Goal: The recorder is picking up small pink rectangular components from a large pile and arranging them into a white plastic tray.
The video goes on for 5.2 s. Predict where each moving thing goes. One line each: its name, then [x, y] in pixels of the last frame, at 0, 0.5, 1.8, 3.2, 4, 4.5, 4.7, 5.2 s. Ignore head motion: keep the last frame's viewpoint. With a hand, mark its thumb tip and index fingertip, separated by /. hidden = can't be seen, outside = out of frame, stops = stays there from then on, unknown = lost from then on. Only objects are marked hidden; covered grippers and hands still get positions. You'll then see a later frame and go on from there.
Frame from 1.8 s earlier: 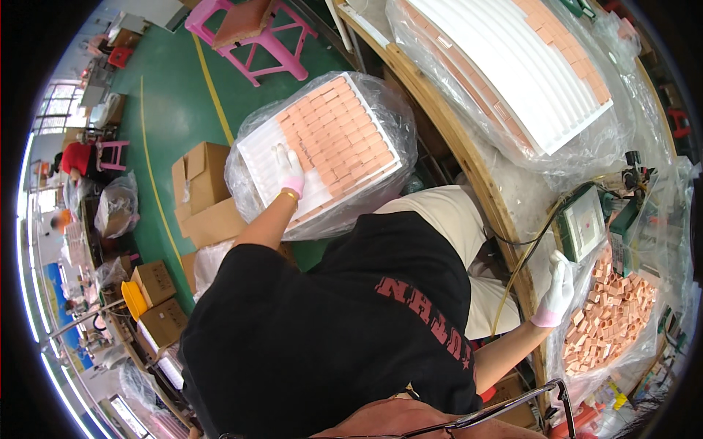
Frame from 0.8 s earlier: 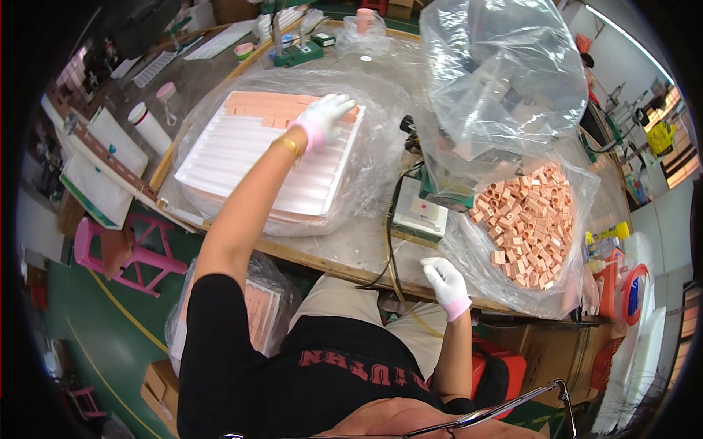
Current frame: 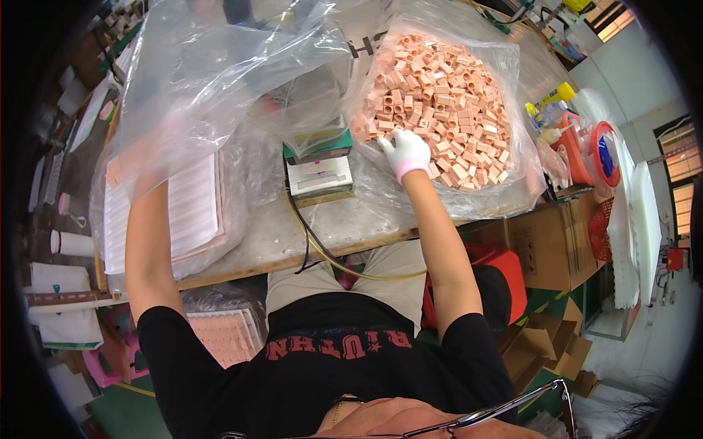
pink rectangular sleeve: hidden [190, 127] [322, 183] [306, 172] stops
pink plastic insert: hidden [397, 156] [337, 177] hidden hidden hidden hidden hidden
pink rectangular sleeve: hidden hidden hidden [323, 207] [316, 167] stops
pink rectangular sleeve: hidden hidden hidden hidden hidden [218, 149] [286, 197] [311, 201]
left hand: [194, 155]/[199, 141] [214, 139]/[212, 116] [325, 199]/[317, 175] [332, 194]/[340, 187] [176, 143]/[186, 127] [228, 159]/[220, 145] [295, 204]/[285, 185] [332, 208]/[321, 188]
right hand: [381, 140]/[391, 143] [395, 159]/[398, 147] [328, 192]/[330, 174] [355, 204]/[348, 178] [325, 164]/[332, 155] [389, 173]/[389, 162] [330, 189]/[325, 167] [332, 201]/[334, 179]

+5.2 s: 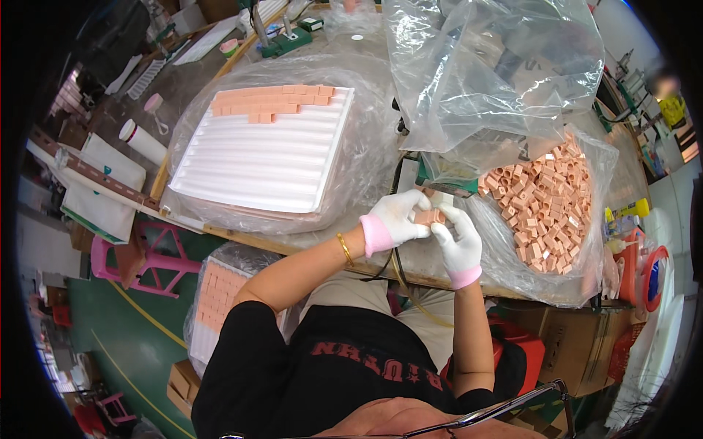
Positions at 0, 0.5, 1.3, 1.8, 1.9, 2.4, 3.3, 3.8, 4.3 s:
pink rectangular sleeve: [434, 190] [434, 190] [434, 190] [434, 190] [431, 190] [420, 190] [403, 190] [338, 256] [221, 335]
pink rectangular sleeve: [442, 191] [442, 191] [442, 191] [442, 191] [442, 191] [432, 191] [417, 191] [348, 258] [225, 335]
pink rectangular sleeve: [424, 217] [429, 181] [440, 190] [440, 190] [440, 190] [432, 188] [425, 190] [371, 250] hidden
pink rectangular sleeve: hidden hidden [404, 205] [427, 225] [428, 221] [445, 192] [435, 193] [410, 229] [397, 236]
left hand: [429, 232]/[427, 210] [303, 97]/[312, 84] [404, 214]/[405, 193] [419, 229]/[436, 208] [421, 229]/[433, 201] [416, 190]/[414, 156] [412, 195]/[414, 175] [372, 260]/[376, 246] [237, 332]/[235, 328]
right hand: [433, 226]/[442, 208] [431, 190]/[442, 182] [507, 214]/[510, 214] [428, 237]/[432, 214] [428, 236]/[434, 215] [439, 195]/[448, 183] [432, 206]/[440, 188] [407, 244]/[412, 231] [397, 246]/[395, 221]

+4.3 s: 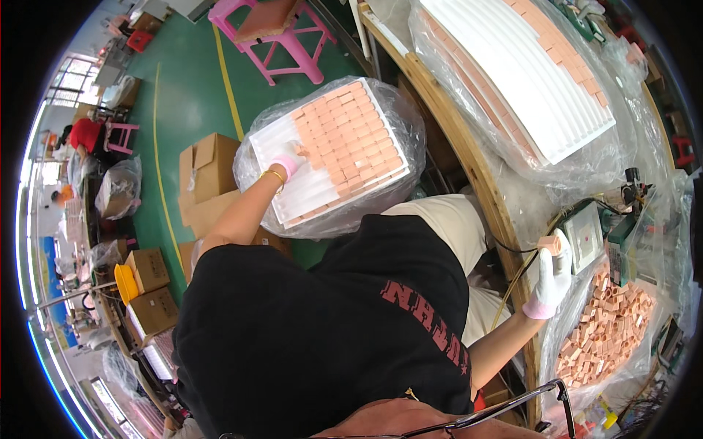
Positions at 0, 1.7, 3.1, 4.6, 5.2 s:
pink rectangular sleeve: hidden hidden hidden [596, 214] [576, 275]
left hand: [310, 158]/[311, 153] [351, 134]/[357, 135] [509, 33]/[517, 29] [602, 231]/[599, 220] [571, 257]/[569, 260]
right hand: [542, 250]/[556, 233] [436, 213]/[452, 182] [540, 269]/[555, 260] [607, 285]/[615, 280] [561, 278]/[582, 269]

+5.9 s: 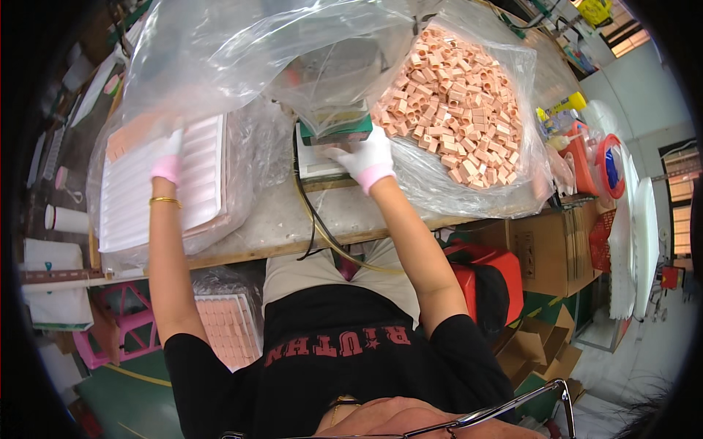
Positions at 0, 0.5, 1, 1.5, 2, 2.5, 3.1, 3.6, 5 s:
pink rectangular sleeve: [343, 147] [338, 149] [333, 151] [327, 154] [327, 154] [327, 154] [327, 154] hidden hidden
pink rectangular sleeve: hidden [170, 131] [330, 173] [357, 168] [345, 159] [333, 150] [333, 150] hidden hidden
pink rectangular sleeve: hidden hidden hidden hidden hidden [309, 185] [350, 184] [319, 141] [337, 147]
pink plastic insert: hidden hidden hidden hidden hidden [391, 157] [360, 174] hidden hidden
left hand: [189, 118]/[186, 121] [194, 122]/[180, 124] [321, 162]/[328, 165] [333, 170]/[336, 165] [178, 120]/[176, 117] [296, 176]/[306, 172] [335, 177]/[352, 168] [179, 111]/[181, 106] [324, 174]/[317, 147]
right hand: [341, 143]/[351, 135] [405, 133]/[412, 126] [351, 182]/[352, 161] [356, 175]/[365, 162] [383, 143]/[392, 132] [392, 155]/[389, 142] [360, 183]/[360, 162] [336, 147]/[349, 127] [352, 172]/[357, 154]

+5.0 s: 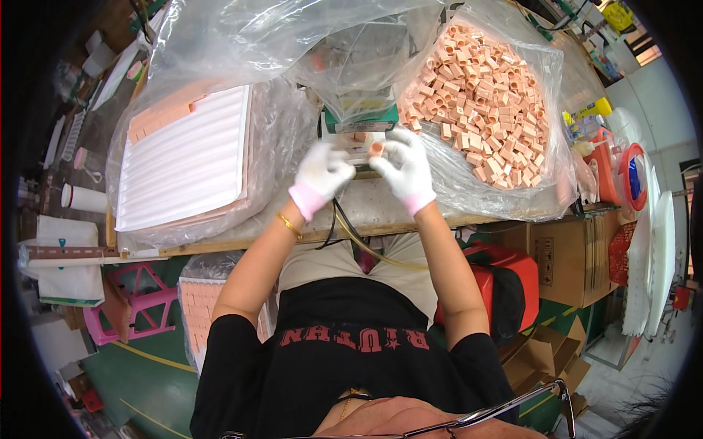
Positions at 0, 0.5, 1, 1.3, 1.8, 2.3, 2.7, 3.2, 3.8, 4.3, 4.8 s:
pink rectangular sleeve: hidden [323, 120] [323, 125] [325, 156] [330, 173] [335, 138] [333, 138] [289, 246] [205, 349] hidden hidden
pink rectangular sleeve: hidden hidden hidden [339, 155] [344, 172] [347, 136] [346, 133] [296, 242] hidden hidden hidden
pink rectangular sleeve: [360, 137] [358, 144] [356, 150] [354, 155] [360, 172] [360, 134] [362, 131] [318, 225] hidden hidden hidden
pink rectangular sleeve: [377, 148] [360, 137] [360, 134] [368, 156] [373, 175] [374, 134] [378, 131] [360, 199] [324, 212] [292, 231] hidden
left hand: [346, 163]/[340, 136] [335, 138]/[323, 114] [347, 138]/[329, 110] [351, 164]/[339, 147] [352, 176]/[358, 164] [357, 145]/[350, 130] [352, 145]/[345, 128] [316, 242]/[307, 221] [209, 348]/[205, 348] [220, 333]/[202, 333] [233, 324]/[234, 322]
right hand: [375, 163]/[380, 145] [357, 135]/[365, 121] [357, 137]/[364, 122] [367, 166]/[370, 155] [372, 182]/[372, 175] [367, 143]/[373, 127] [365, 141]/[370, 127] [353, 211]/[347, 193] [321, 222]/[314, 205] [291, 244]/[281, 222] [271, 289]/[250, 263]

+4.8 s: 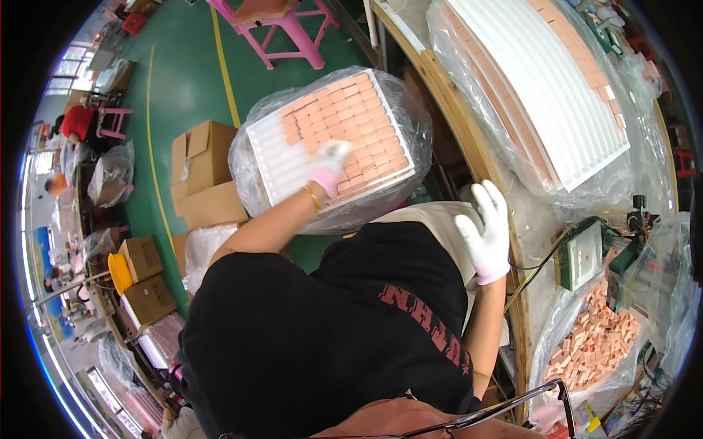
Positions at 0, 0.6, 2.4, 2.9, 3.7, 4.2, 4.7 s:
pink plastic insert: hidden hidden hidden [584, 298] [580, 267] hidden hidden
left hand: [346, 155]/[345, 153] [284, 140]/[281, 144] [523, 24]/[521, 20] [588, 148]/[590, 148] [589, 230]/[590, 219] [577, 94]/[579, 87] [577, 250]/[593, 238]
right hand: [454, 220]/[474, 188] [483, 222]/[497, 200] [582, 314]/[585, 319] [576, 303]/[581, 303] [573, 267]/[582, 269] [587, 291]/[590, 296] [579, 300]/[586, 302]

